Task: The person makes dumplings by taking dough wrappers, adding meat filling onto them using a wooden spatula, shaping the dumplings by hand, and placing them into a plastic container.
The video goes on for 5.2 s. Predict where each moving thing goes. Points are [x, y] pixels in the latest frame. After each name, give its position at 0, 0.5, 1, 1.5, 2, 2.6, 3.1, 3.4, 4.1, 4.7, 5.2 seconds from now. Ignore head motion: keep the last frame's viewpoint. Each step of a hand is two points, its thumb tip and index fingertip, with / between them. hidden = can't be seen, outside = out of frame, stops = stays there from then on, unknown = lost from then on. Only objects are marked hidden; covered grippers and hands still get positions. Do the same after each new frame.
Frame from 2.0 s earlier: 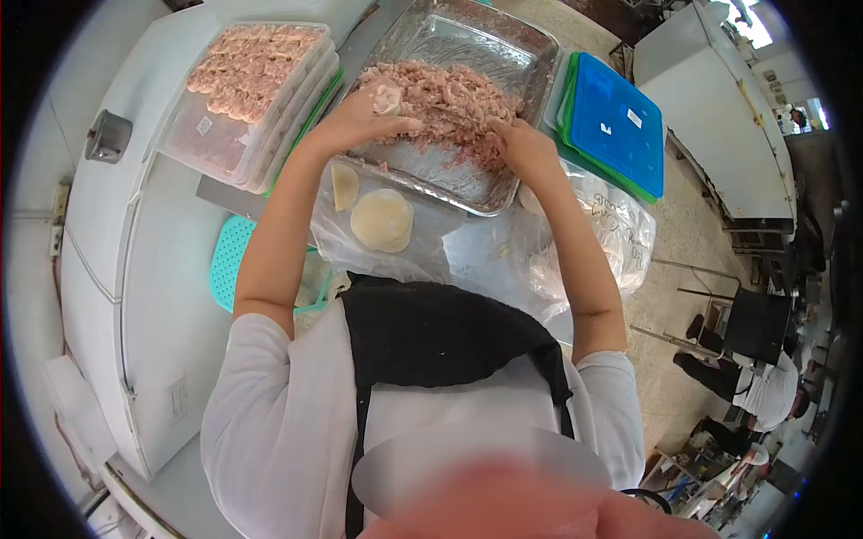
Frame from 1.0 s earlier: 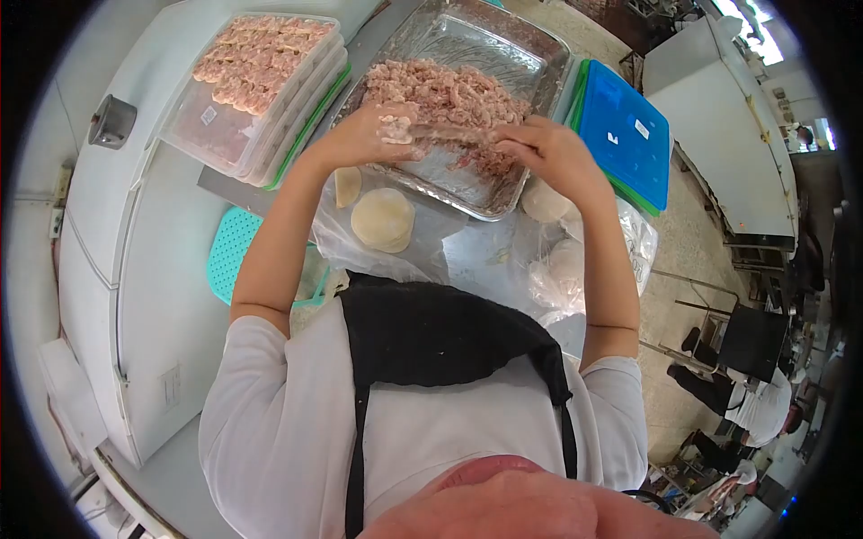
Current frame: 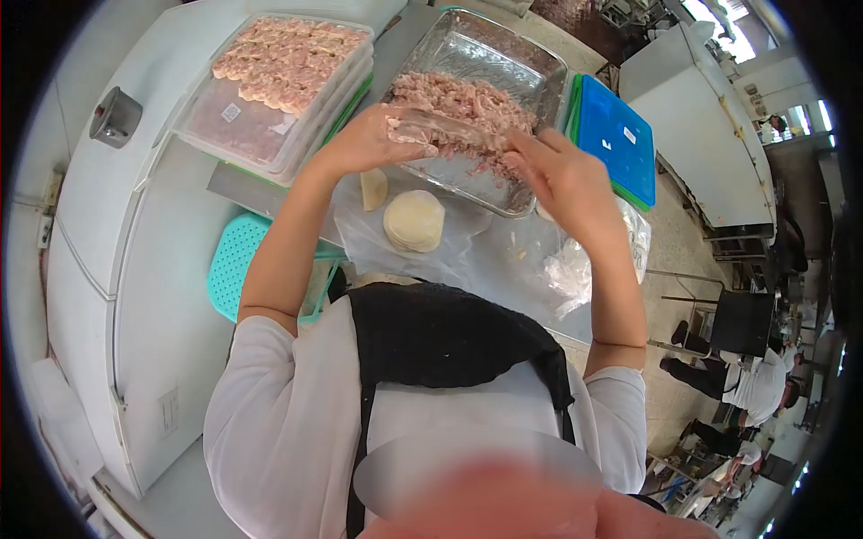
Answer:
wooden spatula: [456, 129] [306, 113] [463, 165] [471, 163] [481, 160] [496, 168] [435, 171] [436, 153] [469, 123] [517, 136] [512, 130]
dumpling wrapper with meat filling: [407, 129] [267, 111] [225, 86] [225, 85] hidden hidden hidden hidden hidden hidden hidden
dumpling wrapper with meat filling: [374, 189] [374, 189] [374, 189] [374, 189] [375, 191] [358, 170] [364, 106] [370, 104] [426, 98] [454, 112] [440, 117]
left hand: [427, 151]/[431, 121] [283, 125]/[289, 102] [225, 95]/[223, 61] [231, 97]/[238, 52] [375, 180]/[372, 173] [352, 158]/[353, 158] [359, 87]/[365, 79] [360, 83]/[370, 75] [391, 47]/[437, 66] [481, 133]/[495, 91] [474, 126]/[467, 119]
right hand: [514, 160]/[513, 138] [341, 140]/[346, 122] [461, 207]/[468, 201] [493, 172]/[504, 183] [496, 165]/[498, 167] [517, 175]/[520, 177] [464, 175]/[469, 179] [458, 162]/[461, 179] [499, 150]/[502, 138] [546, 161]/[534, 151] [539, 158]/[534, 138]

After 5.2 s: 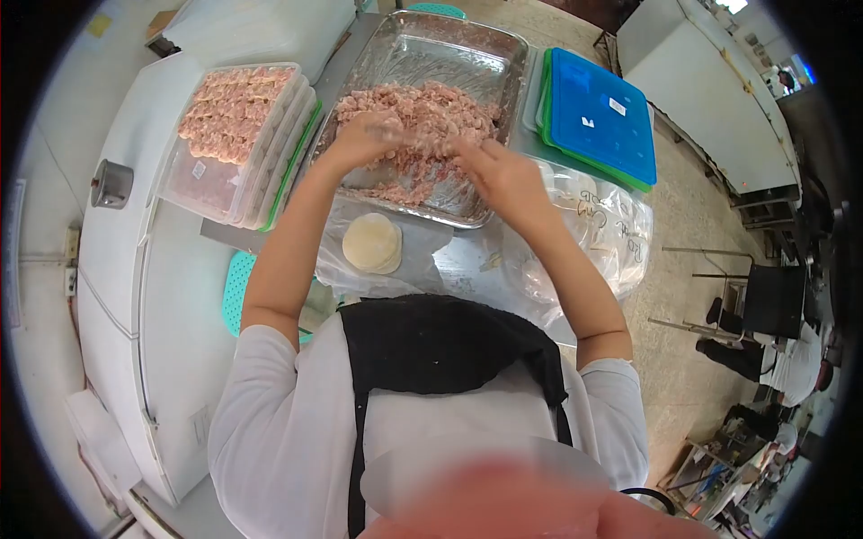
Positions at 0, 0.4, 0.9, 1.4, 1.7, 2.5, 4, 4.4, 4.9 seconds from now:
wooden spatula: [429, 140] [475, 146] [334, 165] [262, 181] [341, 189] [434, 185] [383, 194] [356, 154] [368, 135]
dumpling wrapper with meat filling: [384, 133] [373, 135] [308, 158] [194, 164] [184, 143] hidden hidden hidden hidden
dumpling wrapper with meat filling: hidden hidden hidden hidden hidden hidden [276, 166] [302, 129] [342, 120]
left hand: [405, 140]/[398, 133] [394, 154]/[399, 107] [316, 183]/[318, 146] [191, 187]/[194, 150] [183, 156]/[174, 132] [229, 183]/[236, 177] [255, 160]/[266, 142] [287, 118]/[303, 106] [300, 88]/[352, 85]
right hand: [467, 163]/[457, 143] [502, 167]/[497, 156] [384, 191]/[388, 167] [278, 209]/[293, 186] [342, 224]/[363, 207] [459, 186]/[470, 189] [412, 200]/[420, 202] [370, 166]/[377, 182] [396, 170]/[404, 151]

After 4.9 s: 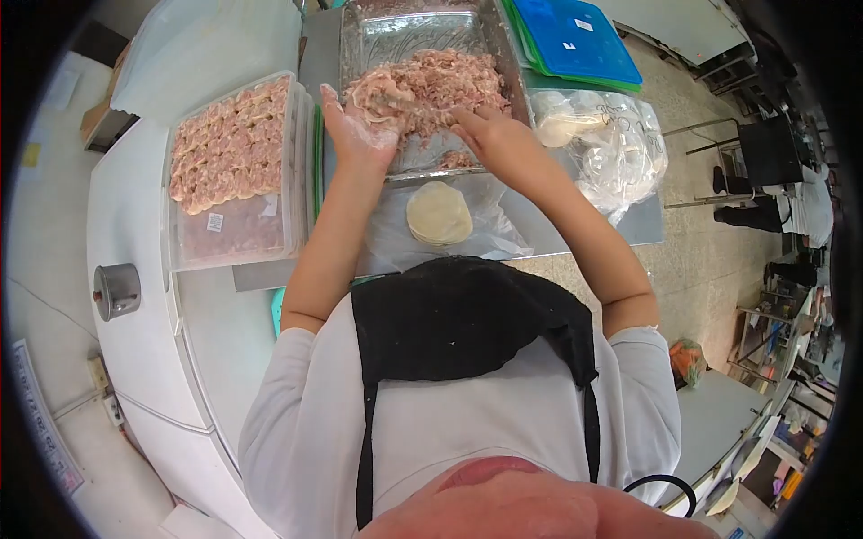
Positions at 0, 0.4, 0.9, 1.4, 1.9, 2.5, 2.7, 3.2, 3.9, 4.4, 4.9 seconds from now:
wooden spatula: [418, 106] [438, 105] [469, 115] [468, 95] [466, 134] [329, 196] [337, 177] [398, 173] [436, 153] [490, 107] [501, 143]
dumpling wrapper with meat filling: [378, 102] [388, 93] [450, 117] [418, 109] [424, 125] [290, 198] [233, 219] [169, 209] [167, 208] hidden hidden
left hand: [320, 83]/[373, 66] [339, 72]/[373, 63] [478, 125]/[477, 100] [438, 108]/[411, 92] [446, 148]/[438, 105] [322, 208]/[304, 169] [252, 236]/[242, 206] [179, 208]/[163, 192] [185, 214]/[164, 191] [395, 206]/[394, 188] [447, 205]/[443, 199]
right hand: [462, 130]/[459, 111] [489, 112]/[481, 99] [520, 122]/[497, 114] [508, 101]/[494, 91] [522, 141]/[505, 125] [403, 199]/[395, 173] [388, 191]/[387, 165] [418, 201]/[427, 180] [469, 158]/[488, 158] [522, 103]/[526, 107] [525, 142]/[526, 141]

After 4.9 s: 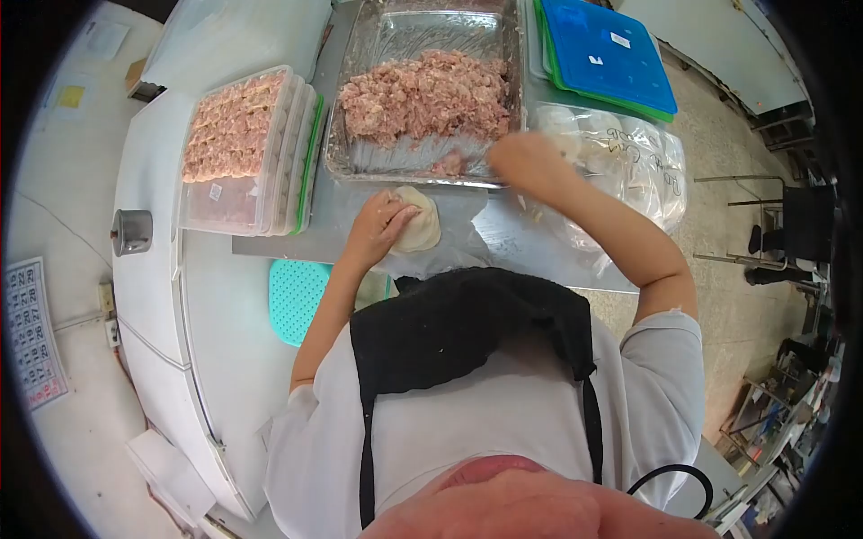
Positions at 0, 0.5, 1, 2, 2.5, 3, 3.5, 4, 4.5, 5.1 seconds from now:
wooden spatula: [479, 156] [482, 134] [425, 172] [370, 109] [437, 101] [444, 95] [432, 112] [352, 150] [292, 194] [346, 199]
dumpling wrapper with meat filling: [414, 216] [354, 181] [289, 163] [346, 105] [399, 97] [389, 104] [379, 116] [307, 158] [194, 189] [250, 190]
left hand: [410, 213]/[409, 206] [333, 164]/[346, 155] [274, 157]/[282, 142] [298, 75]/[349, 66] [421, 110]/[415, 61] [413, 106]/[400, 102] [403, 131]/[399, 89] [333, 181]/[329, 145] [201, 201]/[195, 180] [254, 199]/[237, 154]
right hand: [505, 159]/[508, 158] [508, 149]/[516, 149] [449, 169]/[464, 171] [427, 138]/[432, 118] [497, 122]/[486, 123] [492, 104]/[485, 85] [493, 132]/[479, 113] [412, 165]/[410, 134] [322, 222]/[329, 194] [363, 241]/[379, 220]

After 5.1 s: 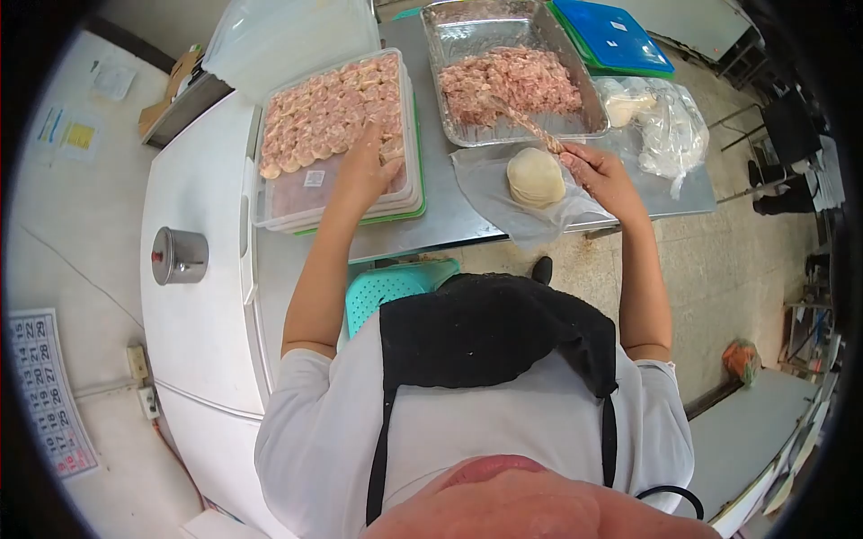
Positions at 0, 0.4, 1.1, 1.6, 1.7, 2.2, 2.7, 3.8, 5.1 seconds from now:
wooden spatula: [531, 128] [532, 126] [581, 84] [590, 107] [591, 118] [587, 119] [544, 111] [551, 66] [563, 81]
dumpling wrapper with meat filling: hidden hidden [567, 153] [564, 158] [562, 157] [528, 121] [546, 152] [499, 67] [544, 74]
left hand: [399, 156]/[381, 106] [383, 154]/[374, 111] [477, 114]/[478, 100] [550, 163]/[542, 160] [543, 159]/[535, 161] [502, 111]/[503, 114] [548, 149]/[550, 141] [467, 45]/[481, 42] [562, 90]/[555, 59]
right hand: [563, 154]/[557, 147] [561, 147]/[556, 141] [597, 87]/[597, 88] [606, 95]/[606, 96] [606, 117]/[607, 118] [608, 109]/[612, 111] [565, 110]/[570, 123] [587, 76]/[578, 66] [602, 87]/[584, 81]

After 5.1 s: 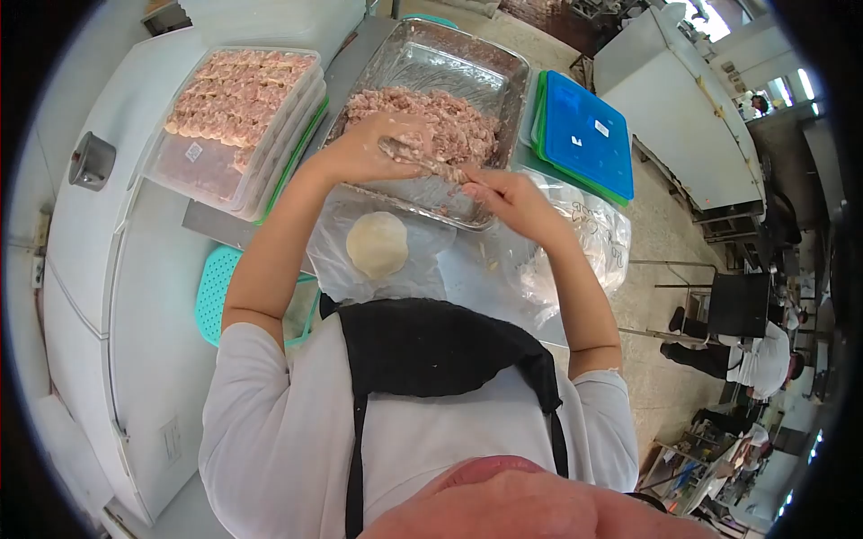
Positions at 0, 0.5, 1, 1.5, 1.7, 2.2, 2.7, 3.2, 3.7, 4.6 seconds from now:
wooden spatula: [426, 160] [338, 149] [373, 181] [411, 184] [455, 166] [433, 203] [455, 182] [434, 167] [410, 142] [430, 141]
dumpling wrapper with meat filling: [401, 146] [282, 150] [209, 148] [225, 160] stops
dumpling wrapper with meat filling: hidden hidden hidden hidden [317, 244] [379, 236] [390, 234] [354, 167] [341, 114] [387, 118]
left hand: [416, 171]/[434, 132] [305, 177]/[311, 135] [208, 161]/[205, 122] [228, 166]/[232, 120] [227, 170]/[227, 131] [371, 251]/[371, 233] [386, 231]/[380, 219] [330, 142]/[361, 143] [303, 87]/[355, 87] [405, 159]/[430, 123]
right hand: [468, 186]/[459, 169] [378, 183]/[388, 158] [378, 218]/[387, 205] [423, 198]/[432, 195] [478, 178]/[479, 169] [465, 208]/[460, 202] [475, 182]/[488, 184] [457, 183]/[452, 195] [422, 167]/[433, 151] [467, 167]/[464, 155]

